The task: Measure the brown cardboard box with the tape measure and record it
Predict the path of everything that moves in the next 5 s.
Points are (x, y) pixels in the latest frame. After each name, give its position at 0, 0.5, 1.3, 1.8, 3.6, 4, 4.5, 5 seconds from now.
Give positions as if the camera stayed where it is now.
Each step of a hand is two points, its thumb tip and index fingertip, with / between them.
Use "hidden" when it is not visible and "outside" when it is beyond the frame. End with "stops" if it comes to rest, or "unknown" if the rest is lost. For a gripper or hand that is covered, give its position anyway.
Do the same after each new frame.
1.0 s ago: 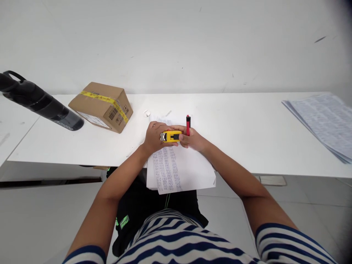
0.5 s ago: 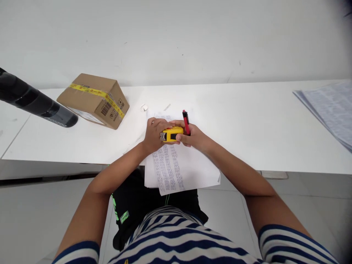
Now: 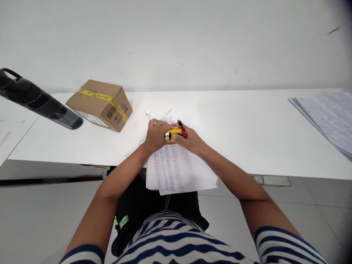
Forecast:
yellow tape measure: (173, 135) (172, 135) (150, 120) (172, 144) (173, 150) (147, 130) (86, 122) (144, 124)
red and black pen: (183, 130) (186, 130) (178, 124) hidden (177, 147) (177, 147) hidden hidden
brown cardboard box with yellow tape: (101, 105) (101, 105) (101, 105) (101, 105) (101, 105) (118, 131) (76, 167) (76, 167)
left hand: (180, 140)/(173, 130) (179, 146)/(170, 130) (153, 125)/(146, 116) (132, 114)/(115, 92) (58, 179)/(67, 149) (121, 145)/(105, 127) (54, 121)/(61, 142) (89, 130)/(92, 141)
right hand: (170, 137)/(170, 129) (175, 135)/(168, 128) (176, 127)/(176, 118) (163, 159)/(166, 135) (166, 159)/(169, 140) (141, 142)/(148, 126) (74, 144)/(85, 113) (138, 136)/(140, 122)

